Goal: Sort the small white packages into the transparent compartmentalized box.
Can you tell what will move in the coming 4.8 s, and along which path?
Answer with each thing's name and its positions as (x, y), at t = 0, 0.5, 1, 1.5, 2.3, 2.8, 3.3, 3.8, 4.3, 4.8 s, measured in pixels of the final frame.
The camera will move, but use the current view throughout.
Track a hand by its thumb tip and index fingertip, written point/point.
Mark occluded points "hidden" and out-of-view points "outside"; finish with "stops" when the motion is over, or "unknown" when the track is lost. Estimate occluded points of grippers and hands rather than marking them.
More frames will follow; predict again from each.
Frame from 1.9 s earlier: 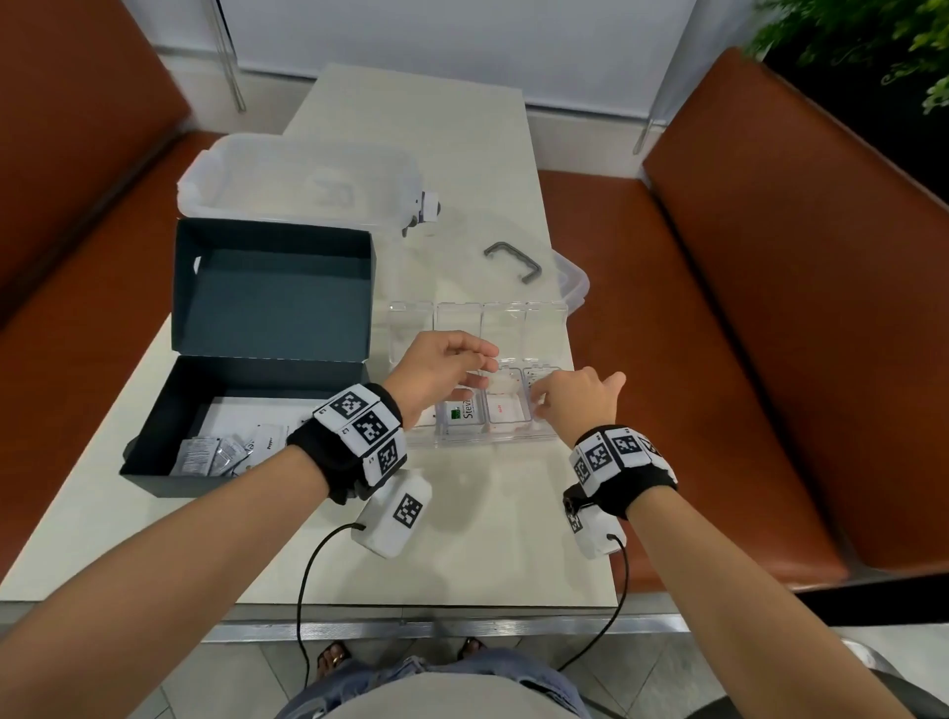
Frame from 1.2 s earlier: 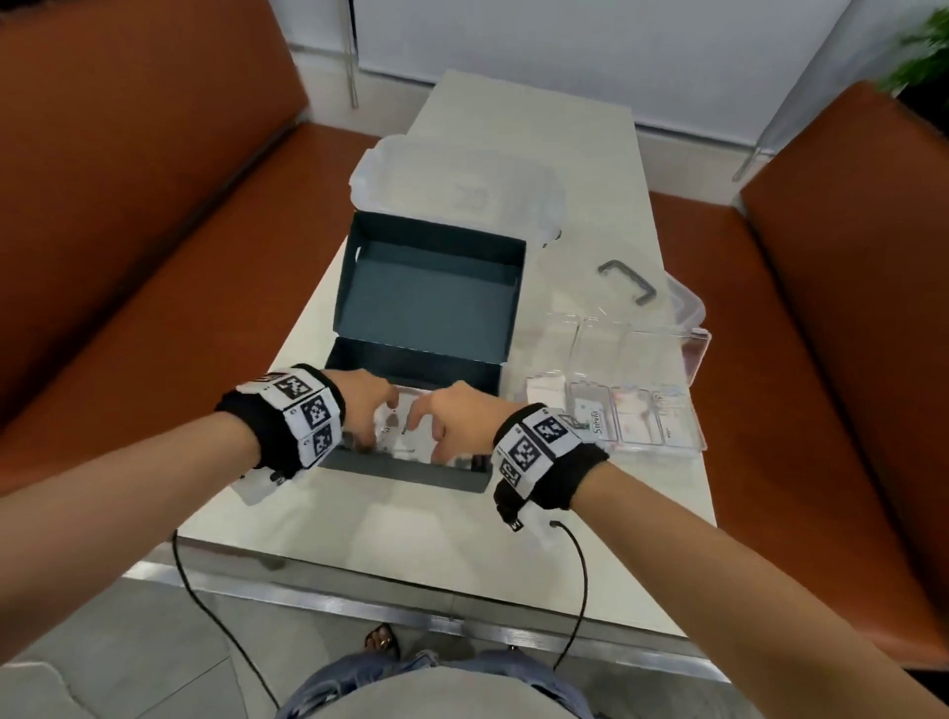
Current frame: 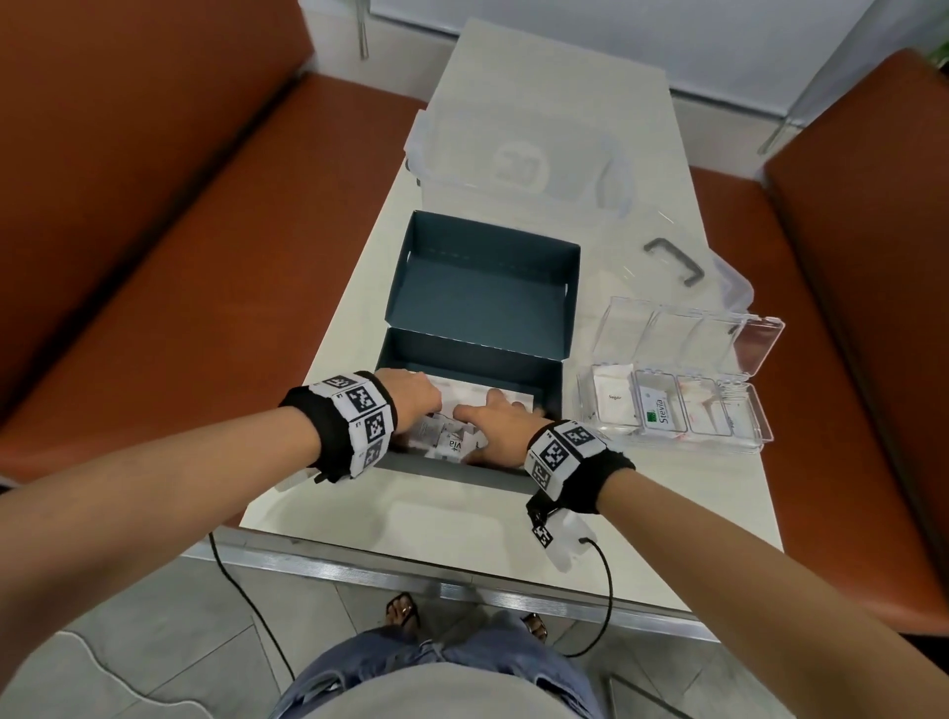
bunch of small white packets: (439, 433) (434, 364) (500, 373) (595, 362) hidden hidden hidden (754, 352) (764, 374) (742, 378)
white Stevia packet: hidden (496, 408) (566, 370) (634, 346) (688, 403) (685, 412) (692, 416) stops
small white packet: hidden (523, 383) (598, 347) (649, 332) (743, 398) (748, 417) (754, 414) (747, 346) (766, 390) (742, 413)
left hand: (415, 421)/(424, 412) (447, 393)/(434, 380) (497, 376)/(521, 364) (605, 337)/(601, 335) (670, 390)/(654, 387) (662, 390)/(653, 377) (688, 380)/(666, 378) (741, 355)/(725, 359) (766, 383)/(741, 388) (738, 382)/(719, 384)
right hand: (460, 462)/(458, 431) (501, 405)/(503, 383) (564, 360)/(564, 346) (623, 333)/(616, 329) (748, 386)/(735, 377) (750, 409)/(738, 400) (747, 414)/(752, 400) (768, 349)/(771, 339) (779, 379)/(788, 367) (750, 409)/(764, 400)

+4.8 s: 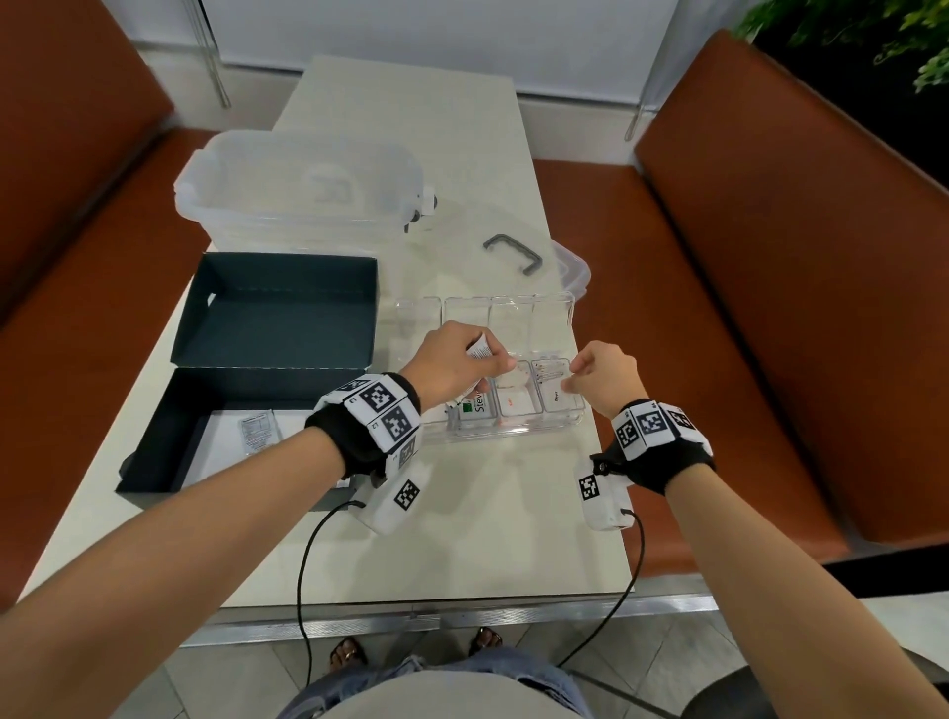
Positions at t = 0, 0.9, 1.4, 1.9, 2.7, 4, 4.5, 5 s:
bunch of small white packets: (476, 357) (472, 360) (477, 372) (468, 366) (437, 354) (422, 352) (431, 363) (469, 373)
small white packet: hidden hidden hidden (512, 321) (457, 322) (440, 324) (481, 327) (562, 366)
left hand: (513, 361)/(502, 365) (507, 332)/(501, 360) (478, 344)/(500, 345) (480, 314)/(497, 344) (458, 340)/(457, 335) (439, 341)/(440, 346) (471, 342)/(469, 350) (505, 352)/(507, 353)
right hand: (563, 383)/(572, 371) (562, 393)/(553, 401) (526, 345)/(523, 340) (498, 336)/(504, 329) (468, 357)/(476, 334) (483, 333)/(476, 330) (490, 311)/(482, 313) (574, 350)/(566, 352)

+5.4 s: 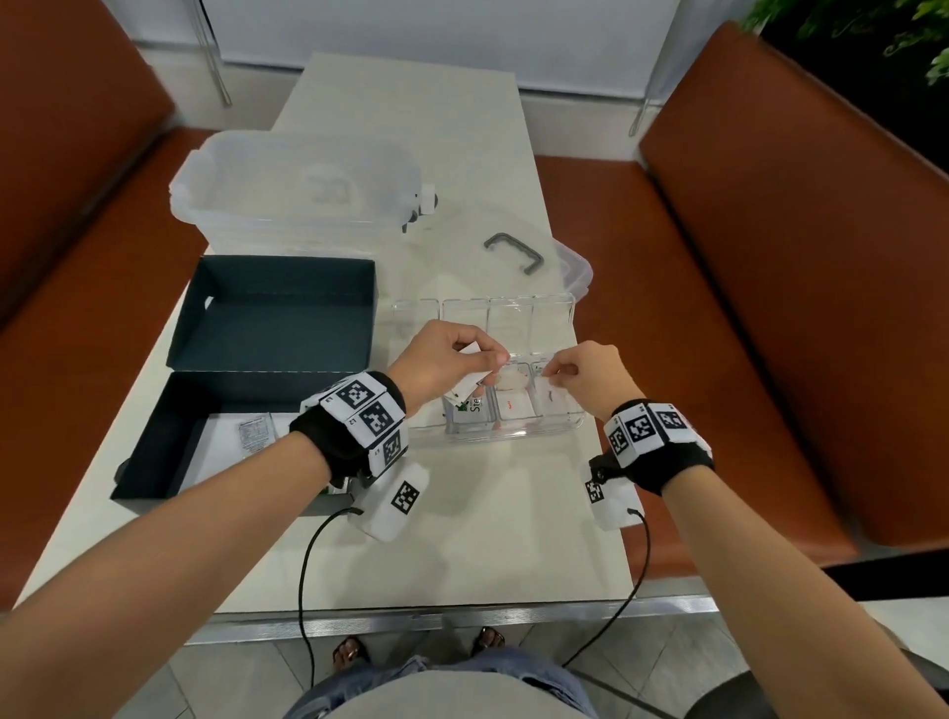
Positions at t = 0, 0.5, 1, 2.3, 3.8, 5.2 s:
small white packet: hidden hidden hidden (508, 366) (501, 355) (550, 394)
left hand: (504, 357)/(504, 362) (493, 357)/(494, 359) (478, 333)/(494, 341) (502, 370)/(504, 365) (491, 358)/(490, 349) (462, 354)/(481, 345)
right hand: (558, 374)/(546, 378) (555, 385)/(542, 388) (503, 342)/(513, 337) (502, 351)/(505, 341) (509, 336)/(507, 322) (552, 383)/(547, 386)

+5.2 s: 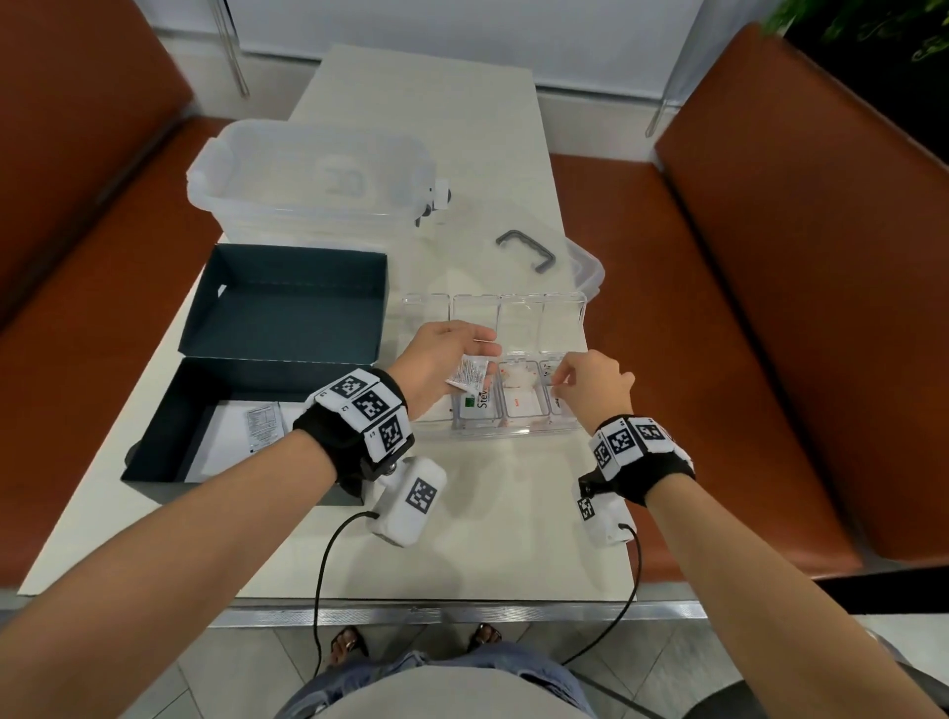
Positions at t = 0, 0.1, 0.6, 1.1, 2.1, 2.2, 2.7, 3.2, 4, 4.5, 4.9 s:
bunch of small white packets: (470, 374) (472, 371) (474, 332) hidden hidden hidden hidden hidden hidden hidden hidden
small white printed packet: hidden hidden (487, 347) (493, 345) (490, 347) (491, 350) (473, 362) (475, 371) (479, 394) stops
left hand: (471, 350)/(491, 341) (455, 363)/(485, 337) (489, 327)/(475, 307) (470, 373)/(472, 357) (474, 389)/(469, 369) (475, 391)/(469, 372) (477, 401)/(480, 388) (464, 369)/(470, 361) (241, 483)/(287, 412) (252, 459)/(285, 432) (248, 463)/(295, 412)
right hand: (560, 382)/(555, 385) (562, 380)/(557, 383) (497, 334)/(497, 329) (511, 335)/(512, 330) (511, 349)/(496, 338) (502, 351)/(493, 340) (491, 351)/(480, 350) (486, 360)/(485, 355) (314, 472)/(283, 440) (328, 483)/(313, 456) (322, 480)/(315, 454)

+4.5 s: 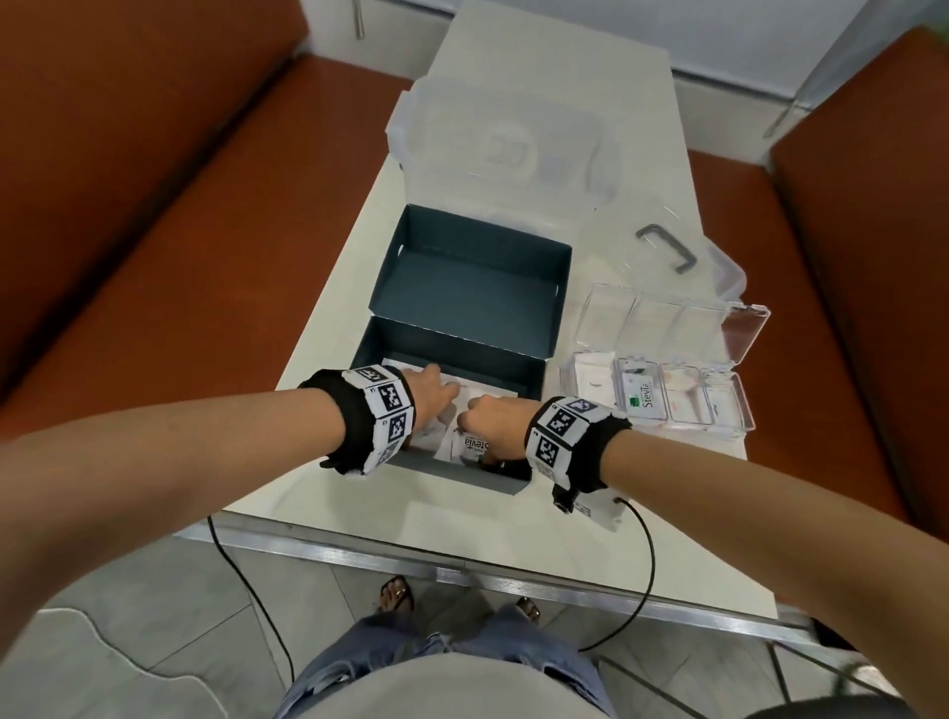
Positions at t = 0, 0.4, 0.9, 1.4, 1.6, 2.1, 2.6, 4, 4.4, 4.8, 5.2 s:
white Stevia packet: (470, 446) (466, 429) (484, 384) (610, 346) (696, 315) (742, 350) (689, 361) (692, 356) (657, 391) (647, 388) (646, 388)
white Stevia packet: hidden hidden hidden (503, 349) (591, 323) (687, 319) (645, 315) (647, 392) hidden hidden hidden
left hand: (416, 418)/(440, 397) (415, 421)/(452, 379) (405, 434)/(435, 383) (497, 368)/(481, 354) (626, 338)/(581, 337) (722, 334)/(703, 338) (653, 317)/(643, 331) (659, 410)/(646, 389) (656, 456)/(640, 411) stops
right hand: (486, 454)/(466, 424) (479, 450)/(468, 422) (485, 405)/(493, 391) (593, 376)/(599, 358) (665, 330)/(652, 338) (700, 363)/(701, 357) (689, 343)/(675, 344) (690, 344)/(684, 341) (658, 361)/(644, 360) stops

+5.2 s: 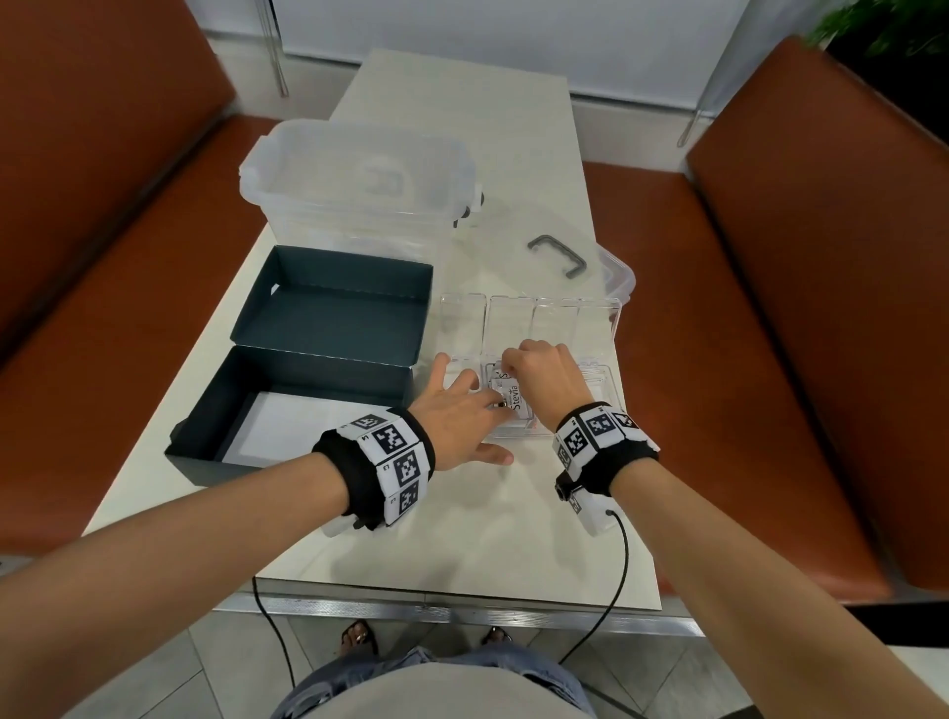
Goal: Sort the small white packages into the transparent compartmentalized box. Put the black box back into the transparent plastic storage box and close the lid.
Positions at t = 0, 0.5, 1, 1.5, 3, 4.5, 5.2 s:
black box with hinged lid: (319, 357) (319, 357) (319, 357) (309, 370) (276, 428) (326, 95) (352, 182)
left hand: (516, 454)/(511, 412) (519, 449)/(510, 404) (346, 284)/(348, 257) (237, 319)/(224, 318) (240, 363)/(223, 324) (260, 171)/(251, 165) (266, 187)/(251, 164)
right hand: (525, 368)/(508, 365) (527, 355)/(513, 345) (428, 323)/(417, 298) (399, 344)/(423, 335) (360, 383)/(392, 366) (383, 81)/(434, 77) (400, 179)/(417, 190)

